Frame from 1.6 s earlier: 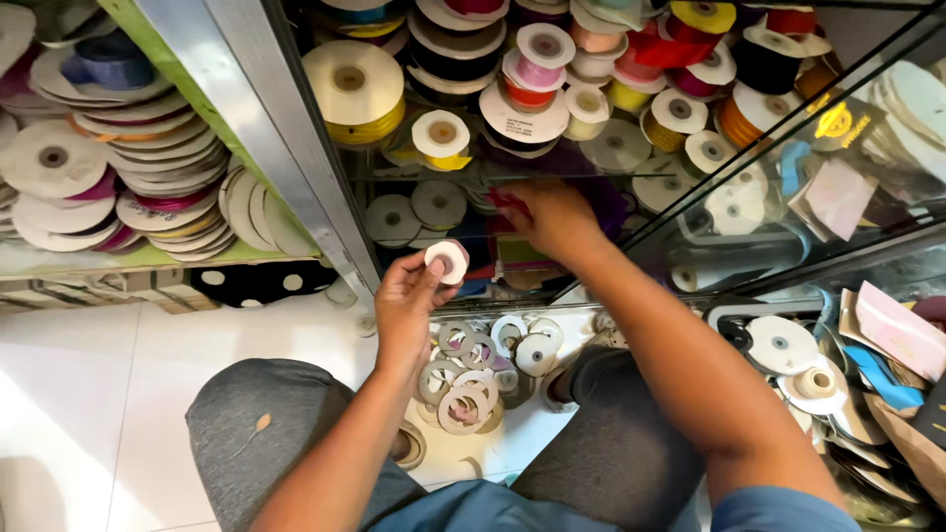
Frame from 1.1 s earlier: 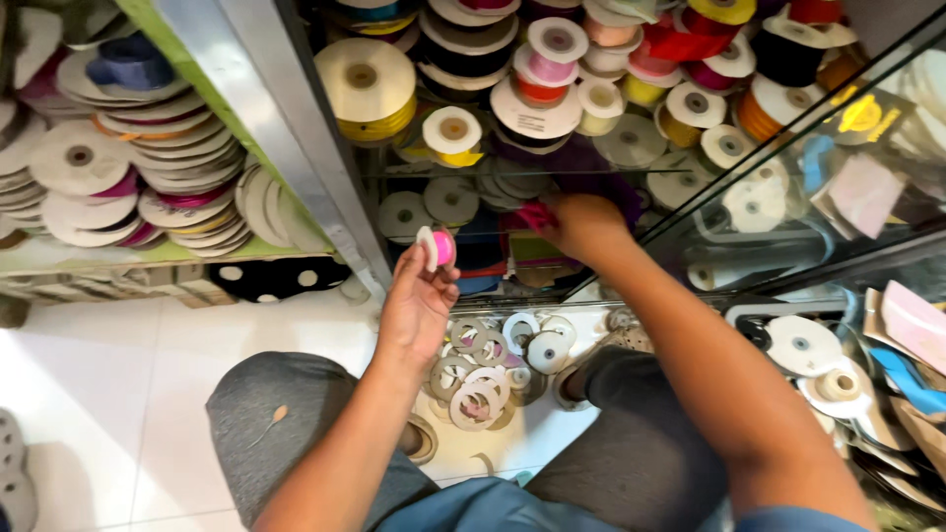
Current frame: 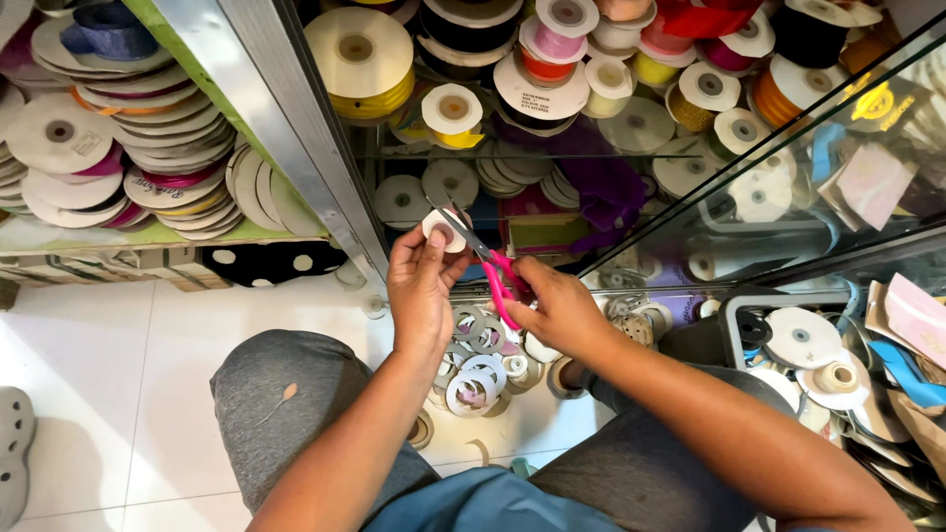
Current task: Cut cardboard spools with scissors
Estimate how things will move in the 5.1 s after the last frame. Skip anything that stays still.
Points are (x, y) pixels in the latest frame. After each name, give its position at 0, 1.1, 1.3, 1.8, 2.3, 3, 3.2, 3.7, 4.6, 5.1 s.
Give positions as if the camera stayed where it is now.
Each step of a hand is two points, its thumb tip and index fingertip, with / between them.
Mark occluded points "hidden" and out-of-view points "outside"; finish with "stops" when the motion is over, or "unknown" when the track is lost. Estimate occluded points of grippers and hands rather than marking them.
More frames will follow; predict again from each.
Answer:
pink-handled scissors: (492, 263) (521, 259) (520, 260) (542, 235) (533, 202) (488, 257) (491, 257) (499, 262) (505, 275) (500, 270)
small spool of bright pink ribbon: (445, 229) (470, 246) (468, 246) (483, 240) (494, 244) (457, 226) (459, 228) (464, 235) (449, 237) (455, 241)
left hand: (434, 235)/(429, 231) (466, 251)/(455, 235) (462, 251)/(453, 234) (475, 247)/(470, 223) (489, 248)/(483, 226) (443, 234)/(442, 219) (447, 236)/(445, 220) (453, 243)/(444, 219) (442, 254)/(430, 219) (445, 257)/(434, 220)
right hand: (499, 309)/(511, 283) (541, 299)/(544, 273) (540, 298)/(545, 276) (516, 286)/(532, 227) (514, 262)/(523, 228) (481, 301)/(503, 279) (486, 300)/(506, 280) (497, 304)/(516, 282) (495, 316)/(512, 288) (493, 313)/(507, 280)

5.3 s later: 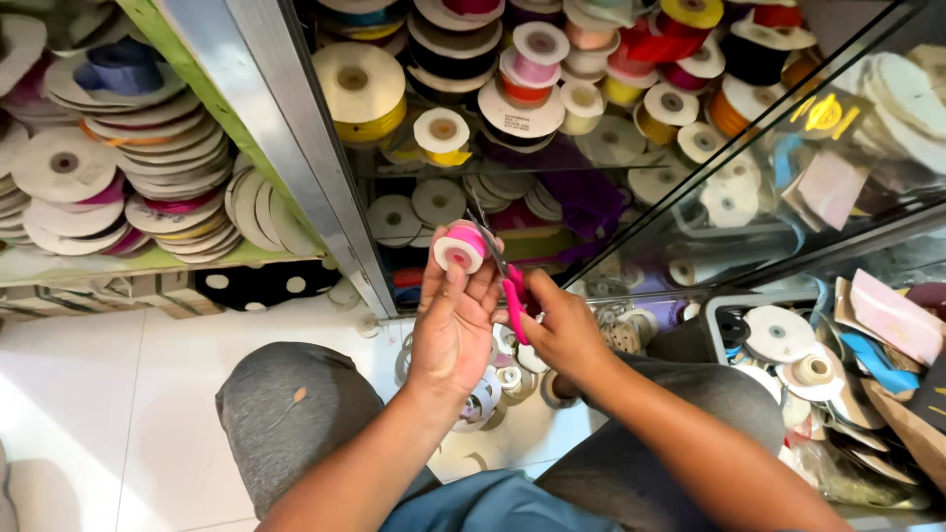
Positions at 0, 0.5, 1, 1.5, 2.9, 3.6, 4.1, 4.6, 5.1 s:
pink-handled scissors: (506, 276) (554, 285) hidden hidden (549, 189) stops
small spool of bright pink ribbon: (460, 248) (479, 260) (656, 134) (638, 117) (629, 103) stops
small spool of purple ribbon: hidden hidden hidden hidden hidden (624, 211) (582, 204) (555, 236) (529, 238)
left hand: (451, 264)/(439, 225) (468, 278)/(456, 241) (638, 167)/(667, 158) (644, 144)/(655, 141) (545, 272)/(540, 258) (618, 196)/(614, 179) (593, 215)/(580, 186) (535, 263)/(546, 226) (533, 258)/(525, 221)
right hand: (509, 314)/(517, 296) (547, 323)/(555, 323) (557, 240)/(570, 224) (550, 204)/(559, 179) (563, 194)/(565, 156) (511, 247)/(505, 224) (542, 328)/(543, 312) (536, 263)/(550, 202) (537, 250)/(538, 204)

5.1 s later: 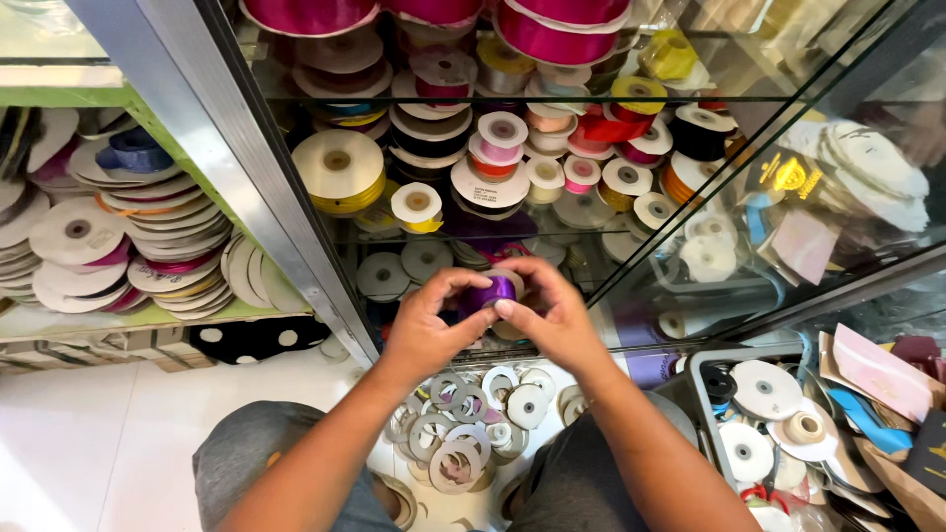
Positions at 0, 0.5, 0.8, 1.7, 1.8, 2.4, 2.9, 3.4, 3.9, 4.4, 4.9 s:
small spool of purple ribbon: (492, 294) (516, 289) (512, 282) (509, 294) (508, 286) (505, 275) (515, 262) (525, 262) (520, 273) (538, 262) (638, 158)
left hand: (495, 314)/(486, 279) (519, 287)/(520, 266) (518, 285)/(516, 258) (507, 289)/(513, 267) (509, 283)/(514, 258) (506, 280)/(506, 247) (502, 279)/(501, 243) (492, 284)/(501, 269) (517, 298)/(502, 265) (544, 289)/(549, 231) (647, 180)/(650, 137)
right hand: (500, 306)/(502, 262) (520, 301)/(527, 252) (531, 287)/(538, 270) (518, 295)/(531, 270) (511, 291)/(524, 273) (514, 281)/(530, 272) (530, 271)/(545, 259) (547, 263)/(555, 252) (540, 264)/(539, 255) (555, 254)/(557, 248) (543, 266)/(538, 258)

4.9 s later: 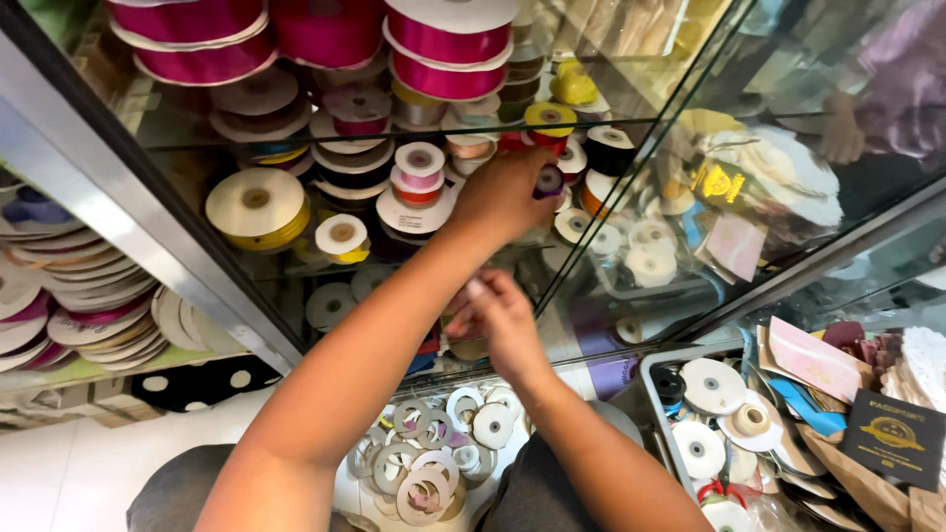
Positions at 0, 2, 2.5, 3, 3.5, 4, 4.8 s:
white ribbon spool with yellow printed sides: hidden hidden hidden hidden (356, 361) (439, 383) (459, 370)
left hand: (557, 200)/(557, 161) (488, 453)/(469, 446) (266, 388)/(270, 376) (277, 440)/(283, 428) (336, 400)/(334, 369) (438, 415)/(435, 384) (420, 371)/(428, 360)
right hand: (473, 288)/(470, 281) (451, 386)/(450, 367) (449, 392)/(446, 370) (303, 273)/(312, 247) (385, 348)/(369, 340) (448, 422)/(459, 357) (472, 377)/(465, 339)

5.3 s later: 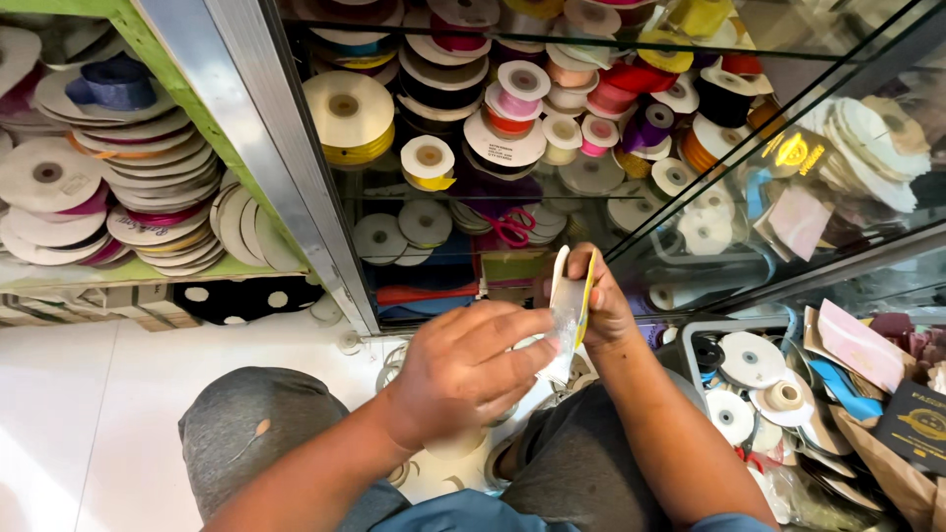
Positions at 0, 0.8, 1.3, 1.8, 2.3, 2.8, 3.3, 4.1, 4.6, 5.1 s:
pink-handled scissors: (508, 226) (508, 226) (508, 226) (508, 226) (508, 226) (508, 226) (508, 232) (510, 309) (485, 310) (488, 319)
white ribbon spool with yellow printed sides: (571, 303) (511, 295) (483, 287) (490, 293) (496, 295) (478, 324) (460, 305) (424, 295) (393, 295) (417, 318)
left hand: (542, 362)/(556, 352) (483, 344)/(533, 297) (467, 312)/(475, 273) (483, 322)/(470, 279) (485, 339)/(447, 258) (472, 354)/(479, 330) (449, 327)/(463, 308) (423, 312)/(421, 284) (393, 315)/(375, 284) (419, 340)/(422, 315)
right hand: (592, 302)/(571, 273) (520, 258)/(495, 268) (490, 330)/(493, 280) (502, 320)/(512, 289) (514, 320)/(523, 309) (494, 346)/(498, 340) (516, 239)/(514, 217) (517, 352)/(514, 312) (495, 346)/(506, 324) (507, 343)/(516, 330)

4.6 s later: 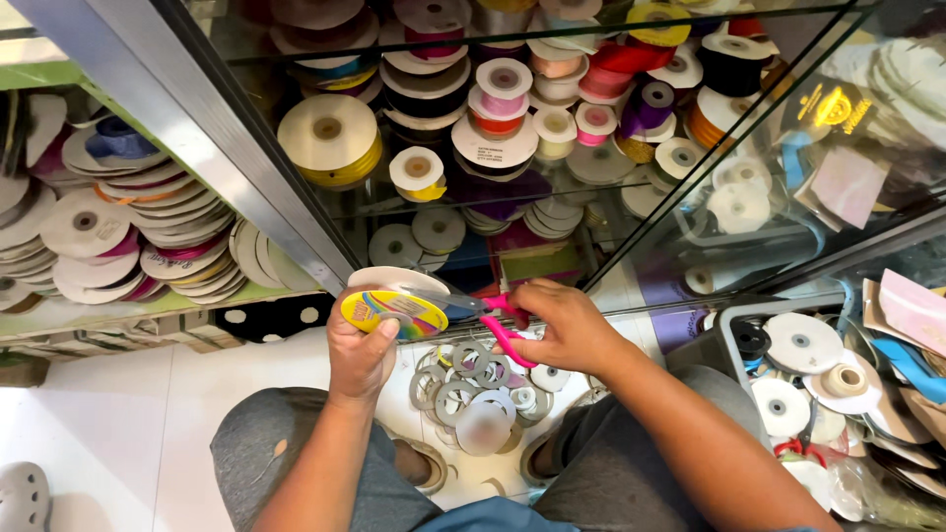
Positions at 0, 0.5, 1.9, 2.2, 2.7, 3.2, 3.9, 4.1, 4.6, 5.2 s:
white ribbon spool with yellow printed sides: (396, 303) (415, 325) (437, 331) (438, 328) (446, 328) (441, 334) (440, 304) (441, 306) (443, 318) (441, 303)
left hand: (397, 323)/(378, 293) (419, 346)/(419, 322) (439, 353)/(440, 317) (425, 358)/(422, 282) (442, 352)/(446, 311) (440, 357)/(436, 323) (448, 325)/(442, 290) (448, 328)/(442, 292) (451, 338)/(449, 300) (446, 328)/(439, 297)
right hand: (501, 345)/(511, 323) (511, 343)/(520, 329) (516, 348)/(536, 320) (518, 333)/(534, 320) (520, 345)/(534, 317) (524, 337)/(543, 321) (520, 339)/(529, 301) (517, 342)/(528, 308) (528, 343)/(540, 314) (520, 328)/(532, 312)

